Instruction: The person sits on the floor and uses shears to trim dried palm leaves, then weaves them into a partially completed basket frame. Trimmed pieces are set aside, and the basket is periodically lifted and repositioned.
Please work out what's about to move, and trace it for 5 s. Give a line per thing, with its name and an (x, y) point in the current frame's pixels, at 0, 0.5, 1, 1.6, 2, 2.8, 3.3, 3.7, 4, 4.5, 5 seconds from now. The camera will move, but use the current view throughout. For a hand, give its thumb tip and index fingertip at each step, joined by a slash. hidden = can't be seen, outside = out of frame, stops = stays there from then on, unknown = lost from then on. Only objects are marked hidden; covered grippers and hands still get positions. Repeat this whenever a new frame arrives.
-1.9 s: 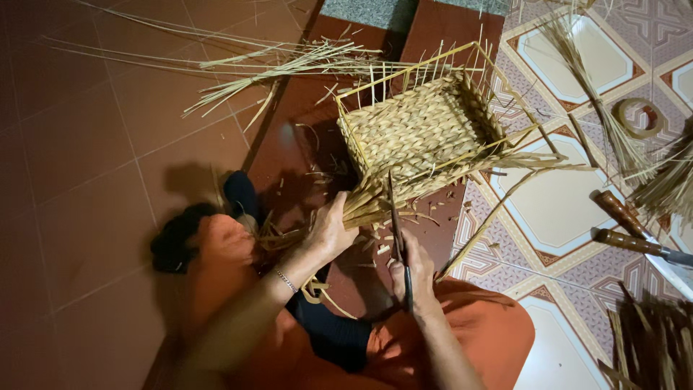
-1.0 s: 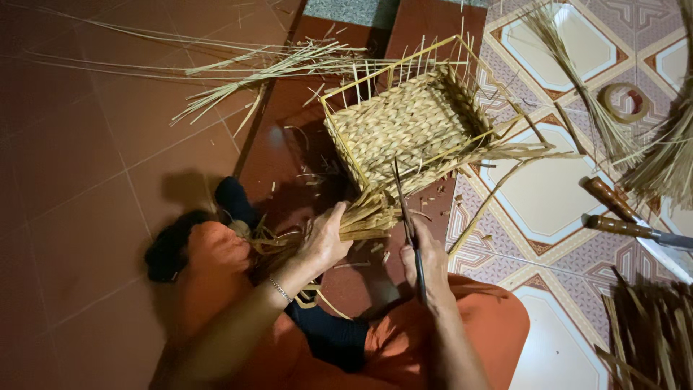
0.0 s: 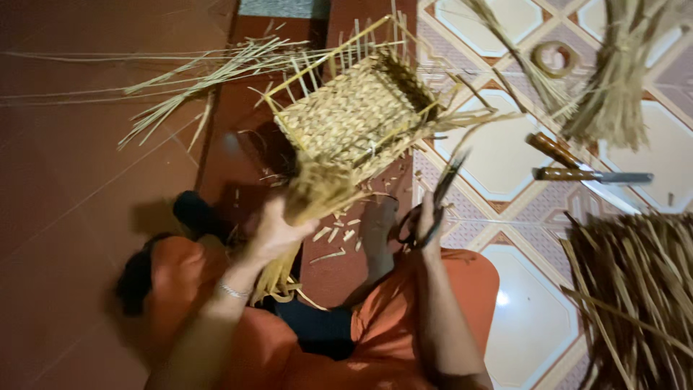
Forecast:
black-handled shears: (435, 203) (397, 206) (404, 203) stops
bundle of dried palm leaves: (295, 222) (286, 223) (398, 216) outside outside outside outside outside hidden hidden hidden
single long dried leaf strand: (452, 158) (452, 158) (452, 158) (452, 158) (452, 158) (452, 158) (452, 158) (452, 158) (452, 158) (469, 142) (509, 138)
left hand: (317, 220)/(315, 200) (321, 206)/(317, 190) (419, 202)/(418, 167) (409, 234)/(412, 164) (391, 241)/(395, 198) (386, 213)/(386, 185) (391, 214)/(390, 189) (380, 145)/(381, 127) (368, 133)/(370, 120) (366, 178)/(361, 144) (343, 156)/(342, 167)
right hand: (426, 194)/(417, 207) (385, 216)/(399, 205) (325, 252)/(350, 197) outside outside (654, 298)/outside (636, 272)/(653, 245) (609, 267)/(656, 248) (531, 212)/(541, 209) (436, 198)/(445, 204) (479, 171)/(481, 173)

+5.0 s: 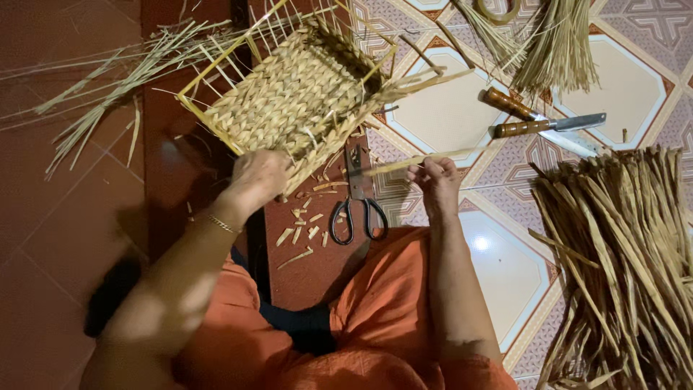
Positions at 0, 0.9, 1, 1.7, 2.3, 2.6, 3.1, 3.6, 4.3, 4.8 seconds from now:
black-handled shears: (356, 197) (356, 197) (356, 197) (356, 192) (375, 181) (383, 218) (334, 266) (345, 249) (365, 260) (338, 253)
partly woven rectangular basket: (290, 95) (304, 111) (302, 112) (317, 107) (313, 94) (321, 91) (326, 96) stops
single long dried leaf strand: (424, 160) (445, 159) (439, 160) (343, 198) stops
left hand: (279, 165)/(281, 177) (211, 110)/(214, 126) (209, 110)/(213, 127) (215, 112)/(221, 110) (220, 130)/(212, 110) (235, 128)/(235, 132) (274, 90)/(270, 114) (299, 81)/(290, 107) (294, 76)/(280, 108) (284, 80)/(275, 109)
right hand: (429, 159)/(432, 160) (438, 162)/(441, 166) (441, 160)/(450, 162) (363, 213)/(372, 195) (375, 189)/(389, 178) (407, 224)/(377, 218) (365, 266)/(334, 251) (368, 252)/(351, 241) (377, 253)/(365, 243) (375, 248)/(338, 240)

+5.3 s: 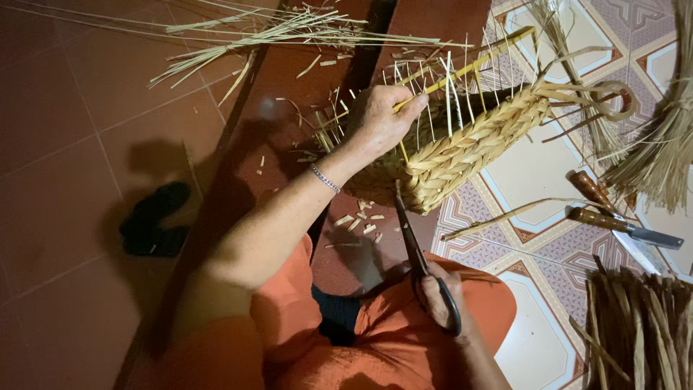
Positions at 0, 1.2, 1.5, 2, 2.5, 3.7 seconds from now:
black-handled shears: (420, 262) (422, 255) (416, 252) (415, 252) (398, 269) (399, 249)
partly woven rectangular basket: (442, 130) (440, 128) (437, 124) (440, 121) (428, 113) (423, 102)
left hand: (425, 98)/(407, 119) (414, 99)/(399, 118) (409, 97)/(396, 115) (397, 95)/(384, 114) (358, 96)/(352, 115) (352, 162)/(346, 164)
right hand: (425, 277)/(414, 273) (424, 259)/(410, 254) (425, 265)/(410, 242) (424, 261)/(403, 253) (389, 295)/(403, 248) (398, 264)/(396, 242)

